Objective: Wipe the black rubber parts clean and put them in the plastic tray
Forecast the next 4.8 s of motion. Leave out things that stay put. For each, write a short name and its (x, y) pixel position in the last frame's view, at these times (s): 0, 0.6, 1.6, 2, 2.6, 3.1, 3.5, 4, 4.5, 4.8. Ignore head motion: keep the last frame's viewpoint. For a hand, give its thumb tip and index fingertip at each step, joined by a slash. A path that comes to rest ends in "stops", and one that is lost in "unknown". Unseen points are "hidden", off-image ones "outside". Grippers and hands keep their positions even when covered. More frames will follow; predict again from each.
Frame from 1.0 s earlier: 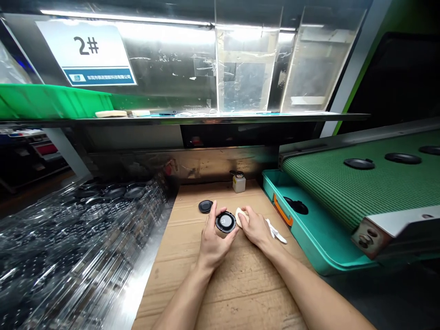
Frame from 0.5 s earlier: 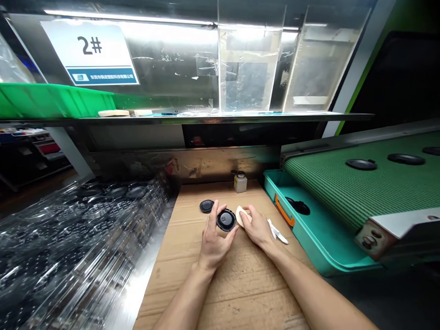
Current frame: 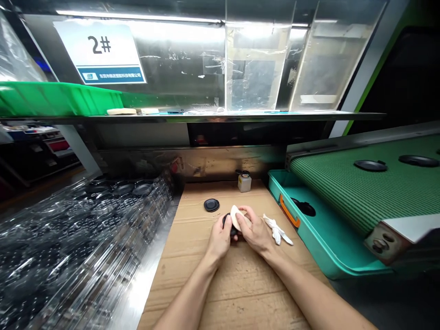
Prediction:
black round rubber part: (230, 225) (207, 206) hidden hidden (211, 208) stops
black round rubber part: (371, 165) (371, 165) (393, 161) (350, 157) (227, 217) (228, 221) (232, 232) (229, 235) (225, 233) (225, 239)
cream half-round sponge pad: (236, 217) (244, 218) hidden hidden (238, 216) (224, 231) (236, 214) (233, 221) (229, 228) (228, 235)
left hand: (232, 218)/(237, 220) (210, 205)/(204, 201) (399, 161)/(385, 161) (357, 155)/(342, 148) (228, 219)/(225, 208) (220, 216)/(230, 214) (227, 218)/(235, 222) (225, 220)/(234, 223) (220, 219)/(233, 218) (222, 219)/(234, 221)

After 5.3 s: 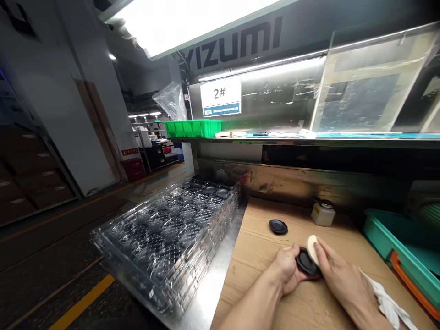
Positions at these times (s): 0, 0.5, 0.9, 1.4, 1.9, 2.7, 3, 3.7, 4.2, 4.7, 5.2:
black round rubber part: (307, 263) (297, 261) (302, 249) (303, 253) (300, 254) (298, 253) (299, 251) (302, 251) (302, 251) (303, 252) (302, 257)
cream half-round sponge pad: (313, 249) (301, 258) (334, 246) (319, 262) (316, 260) (312, 248) (312, 248) (318, 263) (322, 260) (315, 261) (319, 245)
right hand: (315, 255)/(317, 244) (309, 255)/(310, 242) (336, 246)/(334, 244) (313, 254)/(307, 251) (314, 255)/(307, 252) (308, 252)/(307, 240) (306, 250)/(307, 243) (310, 255)/(306, 254) (315, 255)/(318, 260) (310, 250)/(311, 252) (311, 246)/(314, 246)

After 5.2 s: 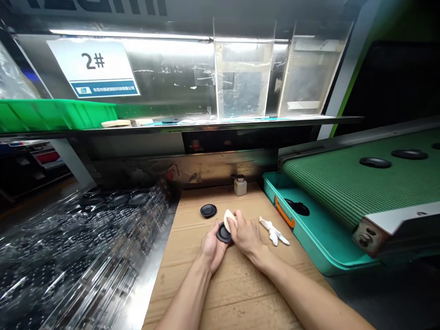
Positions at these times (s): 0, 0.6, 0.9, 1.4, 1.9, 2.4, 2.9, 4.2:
black round rubber part: (224, 234) (220, 229) (219, 226) (217, 224) (225, 226) (224, 226) (230, 224) (233, 233)
cream half-round sponge pad: (229, 220) (240, 221) (237, 227) (241, 238) (241, 238) (241, 238) hidden hidden
white cloth rag: (274, 233) (274, 233) (274, 233) (262, 220) (238, 232) (242, 227) (236, 242) (235, 221)
left hand: (221, 221)/(229, 216) (213, 221)/(221, 216) (215, 219)/(220, 215) (226, 229)/(212, 211) (234, 230)/(229, 218) (215, 216)/(227, 213) (225, 220)/(232, 216) (230, 223)/(237, 219)
right hand: (229, 221)/(233, 219) (241, 217)/(244, 217) (238, 223)/(242, 223) (263, 219)/(266, 219) (236, 224)/(233, 226) (243, 217)/(240, 218) (231, 236)/(228, 239) (239, 222)/(238, 226)

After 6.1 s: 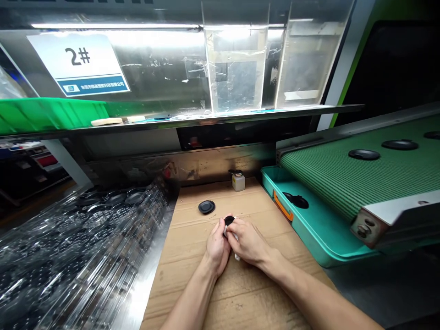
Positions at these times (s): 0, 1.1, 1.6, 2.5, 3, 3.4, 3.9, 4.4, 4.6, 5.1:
black round rubber part: (229, 223) (211, 222) (217, 226) (222, 218) (218, 223) (211, 220) (214, 220) (219, 224) (220, 224) (226, 223)
cream half-round sponge pad: hidden hidden (222, 224) (220, 220) (238, 210) (239, 219) (241, 220) (234, 222) (231, 226) (238, 219)
white cloth rag: (234, 242) (266, 225) stops
left hand: (225, 218)/(230, 214) (205, 216)/(211, 212) (213, 217)/(222, 215) (216, 216)/(225, 210) (213, 216)/(221, 212) (208, 218)/(217, 212) (208, 216)/(216, 207) (216, 217)/(220, 212) (216, 217)/(221, 213) (234, 233)/(218, 208)

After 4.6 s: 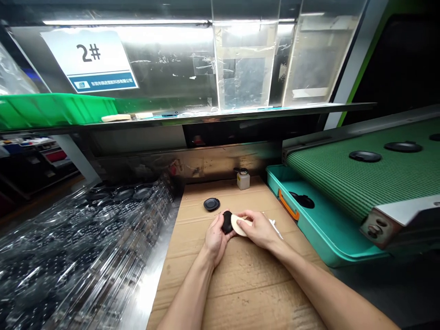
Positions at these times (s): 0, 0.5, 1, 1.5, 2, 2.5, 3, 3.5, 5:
black round rubber part: (228, 222) (234, 221) (233, 222) (232, 224) (228, 232) (208, 246) hidden hidden (203, 251)
black round rubber part: (364, 156) (364, 156) (364, 156) (364, 156) (364, 156) (364, 156) (367, 153) (302, 172) (229, 223)
cream half-round sponge pad: (239, 225) (245, 218) (247, 219) (245, 219) (244, 221) (247, 215) hidden hidden (233, 211)
left hand: (224, 215)/(228, 211) (242, 232)/(226, 206) (244, 229)/(223, 203) (239, 226)/(235, 216) (239, 238)/(228, 219) (218, 251)/(217, 234) (397, 154)/(378, 151) (318, 174)/(305, 165) (224, 212)/(231, 211)
right hand: (242, 220)/(239, 216) (246, 217)/(245, 213) (246, 217)/(245, 214) (246, 218)/(246, 214) (247, 217)/(246, 214) (249, 216)/(249, 216) unknown

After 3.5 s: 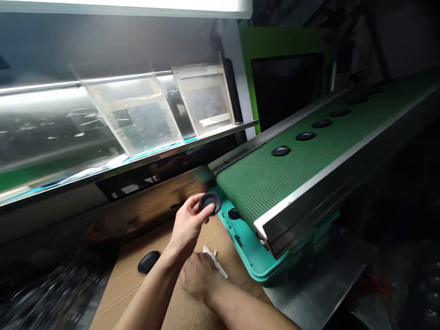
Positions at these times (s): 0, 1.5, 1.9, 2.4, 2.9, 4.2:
black round rubber part: (210, 204) (160, 290) (161, 297) (159, 292) (162, 289) (162, 289)
cream half-round sponge pad: hidden (155, 274) (155, 289) (156, 282) (165, 279) (159, 301)
left hand: (213, 207)/(208, 196) (144, 282)/(155, 274) (152, 282)/(160, 274) (152, 283)/(159, 274) (147, 285)/(154, 278) (153, 281)/(161, 276)
right hand: (182, 270)/(184, 265) (152, 285)/(158, 271) (154, 289)/(161, 277) (156, 290)/(162, 279) (163, 277)/(168, 271) (158, 288)/(160, 290)

